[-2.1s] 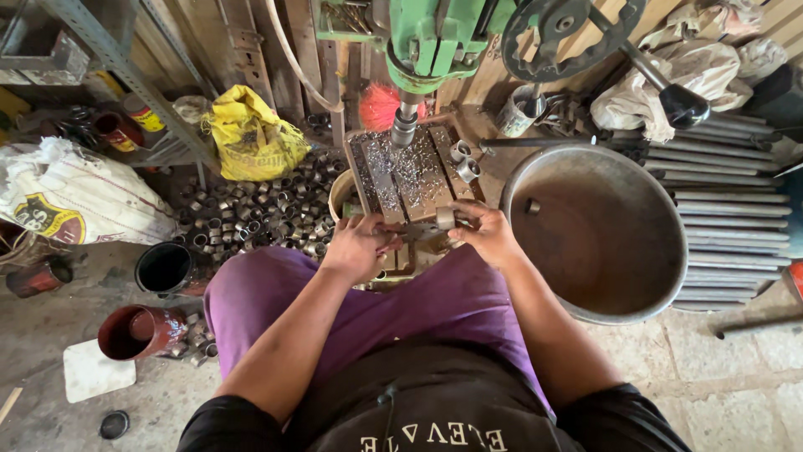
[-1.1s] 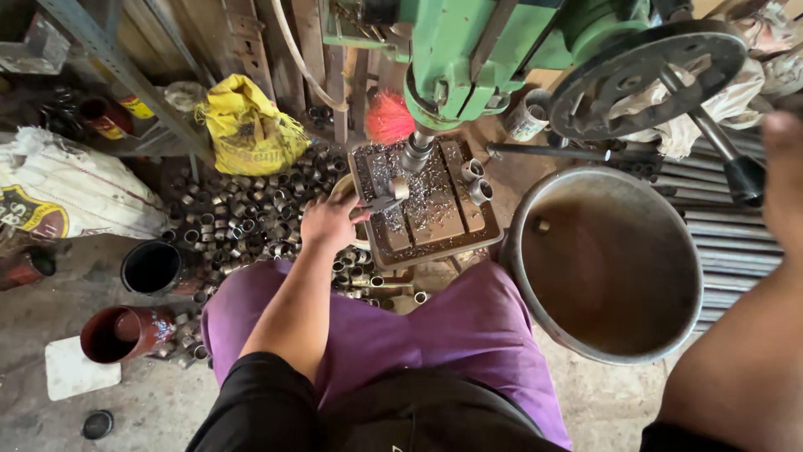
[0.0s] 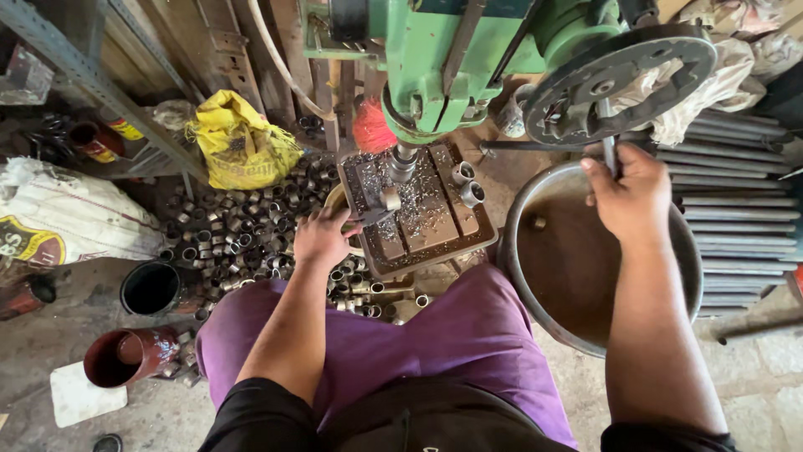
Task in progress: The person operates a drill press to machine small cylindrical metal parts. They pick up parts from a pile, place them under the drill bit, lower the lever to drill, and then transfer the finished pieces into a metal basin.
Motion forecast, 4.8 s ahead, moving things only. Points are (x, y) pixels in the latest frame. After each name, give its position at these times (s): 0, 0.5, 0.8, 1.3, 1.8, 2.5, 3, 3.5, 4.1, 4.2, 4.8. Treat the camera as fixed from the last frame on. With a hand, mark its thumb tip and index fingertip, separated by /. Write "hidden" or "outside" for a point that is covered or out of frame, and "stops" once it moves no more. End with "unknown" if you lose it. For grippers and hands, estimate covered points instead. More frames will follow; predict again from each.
drill press feed lever with black knob: (610, 151) (603, 149) (599, 149) (601, 157) (598, 158) (586, 164) (595, 171) (606, 166) (625, 157) (625, 158) (601, 159)
right hand: (586, 162)/(589, 158) (582, 153)/(586, 155) (578, 152)/(582, 152) (581, 158)/(585, 161) (579, 157)/(585, 160) (600, 148)/(578, 164) (629, 85)/(608, 87) (627, 148)/(618, 143) (612, 171)/(612, 177) (613, 172)/(612, 176) (600, 166)/(607, 151)

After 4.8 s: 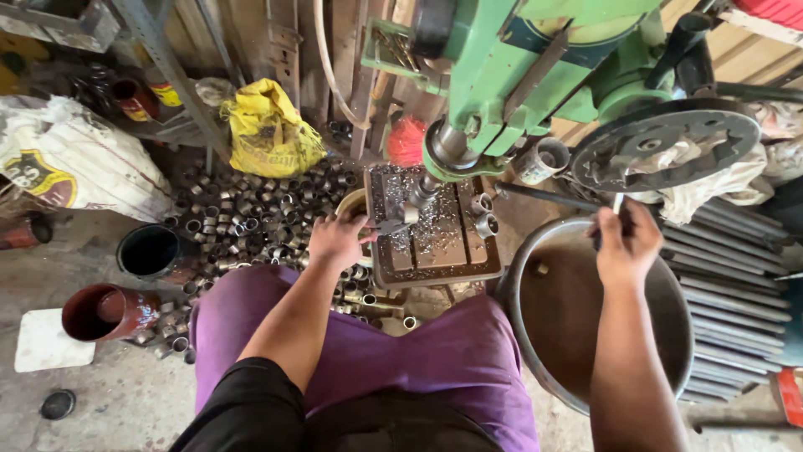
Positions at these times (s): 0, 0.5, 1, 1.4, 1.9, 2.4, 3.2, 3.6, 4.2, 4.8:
red-handled pliers: (383, 229) (377, 224) (326, 222) (285, 233) (310, 236) (375, 254) (418, 282) (418, 282) (382, 235) (381, 232)
short steel sleeve: (409, 213) (402, 207) (356, 204) hidden hidden hidden hidden hidden hidden hidden
short steel sleeve: (541, 269) (541, 269) (541, 269) (565, 283) (555, 276) (525, 279) (460, 271) (453, 273) (410, 218) (407, 217)
drill press feed lever with black knob: (616, 205) (634, 203) (717, 189) (717, 189) (717, 189) (717, 189) (717, 189) (717, 189) (717, 189) (649, 214)
left hand: (374, 234)/(364, 221) (365, 235)/(356, 222) (306, 238)/(309, 219) (301, 256)/(271, 227) (315, 273)/(300, 248) (358, 267)/(360, 266) (383, 298)/(389, 291) (385, 295)/(394, 288) (369, 243)/(363, 227) (371, 240)/(363, 228)
right hand: (614, 211)/(623, 199) (659, 248)/(757, 245) (615, 278)/(613, 275) (583, 278)/(585, 277) (570, 271)/(573, 266) (559, 284)/(548, 270) (457, 270)/(457, 260) (451, 262)/(449, 258) (786, 269)/(754, 256) (624, 232)/(632, 209)

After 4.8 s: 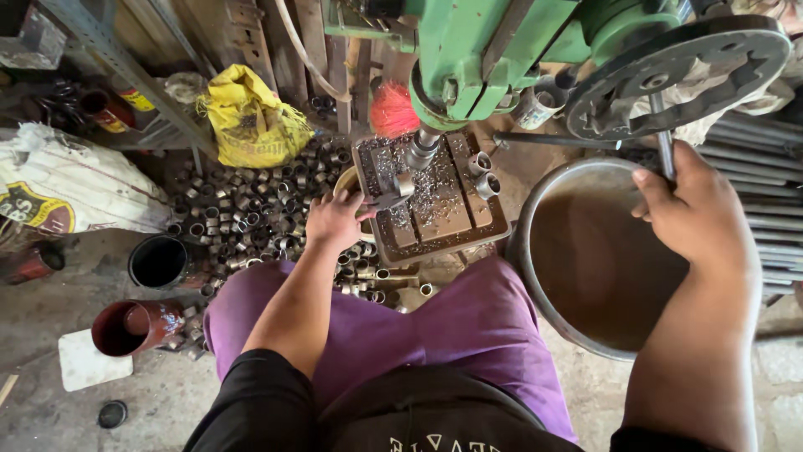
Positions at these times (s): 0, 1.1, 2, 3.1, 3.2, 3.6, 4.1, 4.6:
drill press feed lever with black knob: (665, 148) (637, 135) (623, 150) (594, 155) (594, 159) (614, 186) (751, 130) (672, 136)
right hand: (639, 172)/(645, 145) (623, 145)/(621, 174) (621, 148)/(621, 181) (615, 141)/(594, 159) (622, 125)/(595, 131) (672, 52)/(650, 53) (719, 106)/(706, 105) (651, 170)/(644, 174)

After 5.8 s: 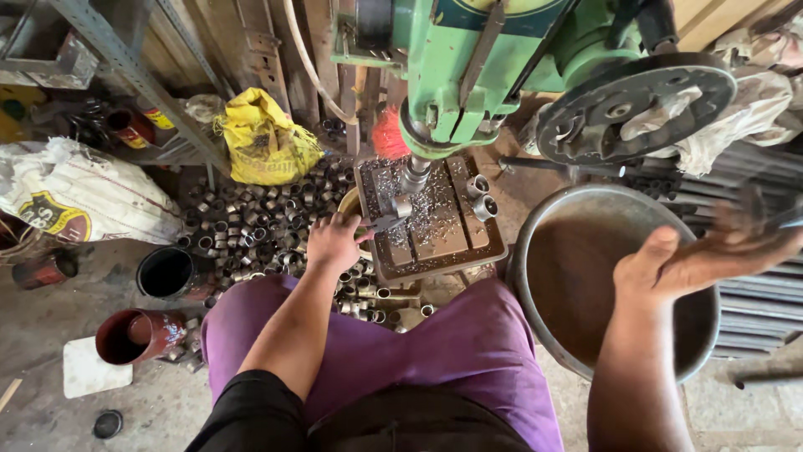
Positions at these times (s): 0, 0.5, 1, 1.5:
red-handled pliers: (378, 225) (359, 230) (273, 235) (323, 251)
short steel sleeve: (403, 206) (387, 200) hidden hidden
drill press feed lever with black knob: (780, 218) (702, 220) stops
left hand: (371, 233)/(356, 225) (352, 250)/(360, 235) (288, 244)/(268, 231) (309, 270)/(316, 256)
right hand: (676, 237)/(797, 226) (619, 262)/(689, 246) (432, 308)/(439, 265) (427, 309)/(426, 283)

